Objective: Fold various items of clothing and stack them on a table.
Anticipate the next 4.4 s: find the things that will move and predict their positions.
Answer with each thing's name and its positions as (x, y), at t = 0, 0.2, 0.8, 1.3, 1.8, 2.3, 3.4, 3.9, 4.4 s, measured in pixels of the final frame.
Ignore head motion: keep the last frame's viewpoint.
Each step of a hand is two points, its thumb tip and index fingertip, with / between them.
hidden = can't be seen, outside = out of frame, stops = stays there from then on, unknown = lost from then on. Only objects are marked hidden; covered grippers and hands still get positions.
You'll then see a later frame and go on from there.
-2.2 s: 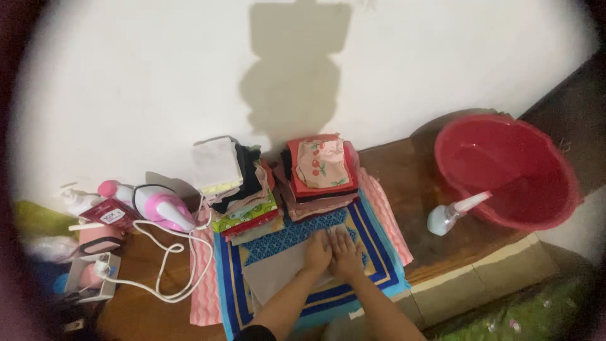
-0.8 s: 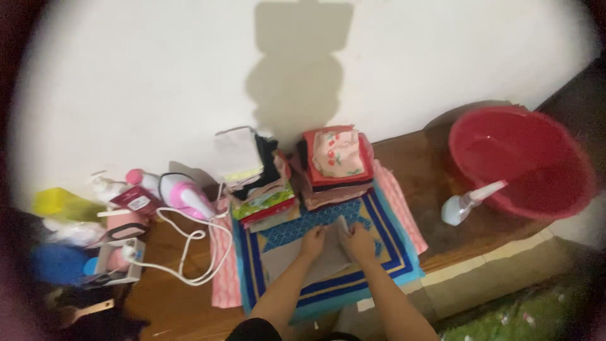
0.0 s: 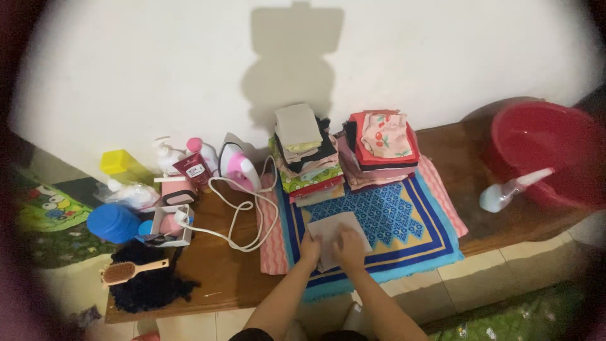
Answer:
grey garment: (332, 238) (330, 239) (341, 242) (329, 207) (339, 229) (340, 231) (367, 210) (377, 142) (376, 141)
left hand: (320, 234)/(312, 224) (319, 236)/(305, 224) (336, 250)/(324, 227) (336, 225)/(323, 211) (328, 230)/(320, 228) (338, 245)/(329, 231) (362, 215)/(349, 201) (367, 137)/(353, 133) (366, 138)/(338, 141)
right hand: (334, 240)/(337, 228) (331, 244)/(337, 224) (354, 231)/(363, 220) (342, 219)/(341, 211) (344, 235)/(343, 222) (345, 237)/(346, 215) (380, 205)/(384, 197) (397, 134)/(403, 122) (396, 129)/(401, 129)

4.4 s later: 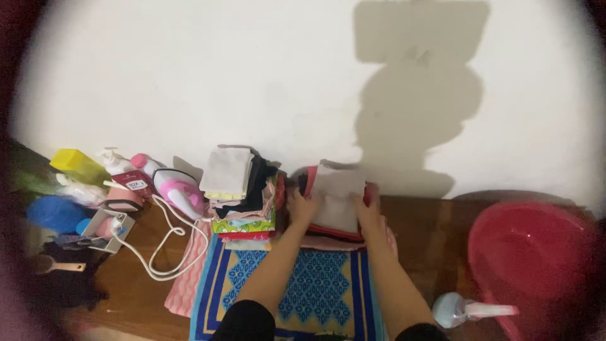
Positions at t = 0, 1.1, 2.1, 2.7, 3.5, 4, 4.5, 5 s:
grey garment: (338, 197) (326, 204) (318, 204) stops
bundle of folded white and pale cloths: (226, 172) (226, 172) (248, 177) (245, 185) (234, 181) (251, 212) (296, 261) (329, 261)
left hand: (321, 193)/(295, 187) (320, 214)/(313, 196) (234, 178)/(245, 180) (239, 189)/(245, 193) (217, 182)/(237, 192) (247, 219)/(247, 202) (289, 260)/(294, 248) (328, 272)/(321, 262)
right hand: (351, 195)/(364, 195) (319, 209)/(332, 185) (254, 171)/(267, 179) (245, 176)/(264, 182) (253, 167)/(244, 167) (260, 205)/(262, 202) (296, 256)/(302, 247) (322, 263)/(337, 243)

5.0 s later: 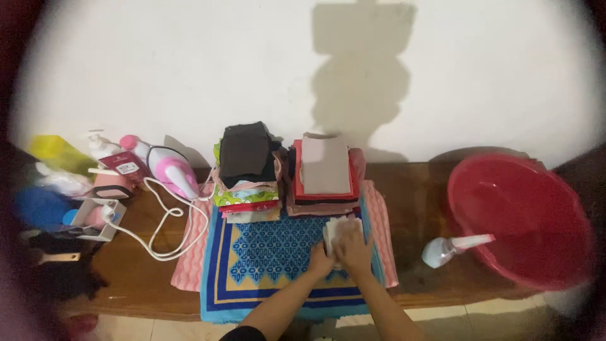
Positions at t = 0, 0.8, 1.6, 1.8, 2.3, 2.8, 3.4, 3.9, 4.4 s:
bundle of folded white and pale cloths: (342, 241) (371, 254) stops
dark brown folded garment: (244, 150) (271, 175) (260, 171) (259, 169) (256, 167) (256, 168) (254, 170) (269, 159) (271, 173)
black folded garment: (248, 176) (248, 176) (248, 176) (248, 176) (247, 197) (246, 195) (253, 194) (275, 173) (273, 199)
left hand: (342, 252)/(332, 244) (255, 194)/(247, 191) (254, 189)/(241, 182) (253, 188)/(241, 181) (251, 185)/(243, 183) (241, 177)/(248, 179) (245, 187)/(249, 186) (249, 185)/(259, 186) (238, 188)/(268, 170)
right hand: (336, 242)/(349, 222) (284, 176)/(294, 169) (270, 169)/(282, 160) (267, 170)/(284, 167) (246, 179)/(255, 169) (248, 174)/(256, 173) (247, 179)/(260, 172) (278, 168)/(280, 163) (278, 198)/(269, 174)

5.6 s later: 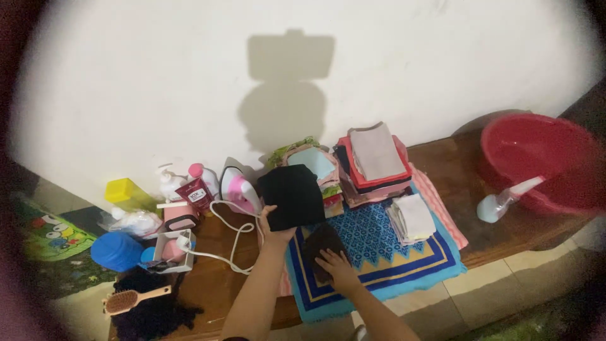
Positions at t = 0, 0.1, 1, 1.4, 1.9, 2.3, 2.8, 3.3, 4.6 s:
dark brown folded garment: (324, 249) (327, 248) (344, 250) (344, 263) (343, 230) stops
black folded garment: (292, 196) (301, 197) (384, 229) stops
light blue folded cloth: (312, 162) (312, 162) (312, 162) (312, 162) (312, 162) (315, 166) (337, 154) (415, 181) (440, 185)
pink striped garment: (327, 174) (327, 174) (327, 174) (327, 174) (313, 176) (305, 167) (305, 167) (305, 167) (325, 161)
left hand: (274, 206)/(280, 190) (284, 207)/(292, 192) (326, 242)/(304, 240) (329, 252)/(317, 254) (318, 222)/(301, 216) (309, 198)/(301, 189) (330, 179)/(333, 176) (378, 179)/(400, 190) (323, 202)/(312, 199)
right hand: (329, 276)/(315, 258) (328, 279)/(317, 254) (350, 233)/(351, 216) (333, 252)/(334, 242) (323, 190)/(323, 173) (320, 188)/(314, 168) (346, 154)/(342, 152) (420, 196)/(412, 183) (339, 184)/(324, 159)

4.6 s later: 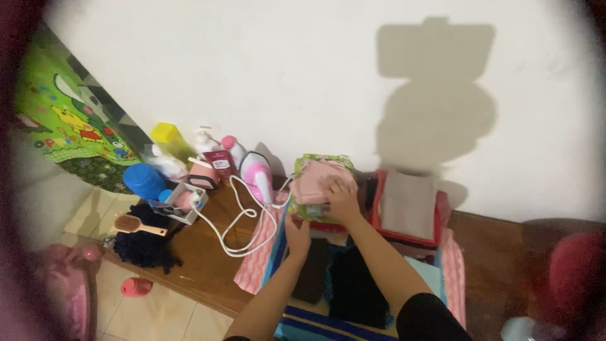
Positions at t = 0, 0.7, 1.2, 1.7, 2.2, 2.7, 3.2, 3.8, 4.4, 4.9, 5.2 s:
pink striped garment: (321, 183) (320, 163) (319, 163) (321, 166) (314, 162) (324, 176) (309, 219) (309, 254) (304, 257) (294, 258) (294, 258)
light blue folded cloth: (319, 196) (319, 196) (319, 196) (319, 196) (319, 196) (319, 196) (319, 196) (319, 196) (336, 207) (317, 215) (315, 218)
left hand: (307, 219)/(299, 211) (309, 186)/(307, 177) (307, 166)/(306, 158) (316, 177)/(321, 180) (297, 167)/(321, 176) (307, 179)/(328, 175) (278, 223)/(291, 201) (279, 263)/(292, 248) (297, 253)/(265, 256) (295, 231)/(283, 230) (308, 214)/(299, 218)
right hand: (325, 211)/(320, 180) (329, 177)/(325, 170) (330, 169)/(327, 154) (321, 186)/(327, 165) (327, 183)/(327, 157) (339, 183)/(339, 164) (327, 206)/(336, 186) (322, 235)/(315, 229) (339, 215)/(355, 206) (324, 213)/(339, 205) (324, 217)/(330, 208)

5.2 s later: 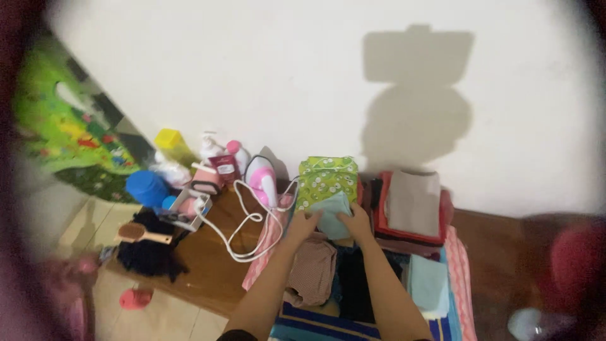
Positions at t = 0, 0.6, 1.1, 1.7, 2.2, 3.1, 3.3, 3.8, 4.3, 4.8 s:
light blue folded cloth: (331, 215) (413, 252) (425, 259) (423, 258) (434, 257) stops
green cartoon-print garment: (328, 181) (328, 181) (328, 181) (328, 181) (328, 181) (337, 157) (335, 158) (334, 167) (331, 163) (350, 178)
left hand: (322, 212)/(312, 216) (405, 249)/(387, 232) (413, 256)/(385, 232) (403, 258)/(400, 237) (371, 226)/(361, 215) (320, 213)/(316, 201) (326, 202)/(328, 194) (330, 189)/(333, 184) (333, 195)/(332, 185) (338, 198)/(339, 183)
right hand: (338, 215)/(343, 206) (426, 252)/(445, 225) (429, 255)/(440, 239) (410, 251)/(417, 234) (399, 228)/(409, 212) (357, 167)/(360, 167) (359, 169)/(363, 169) (343, 194)/(338, 178) (339, 189)/(335, 178) (358, 203)/(361, 188)

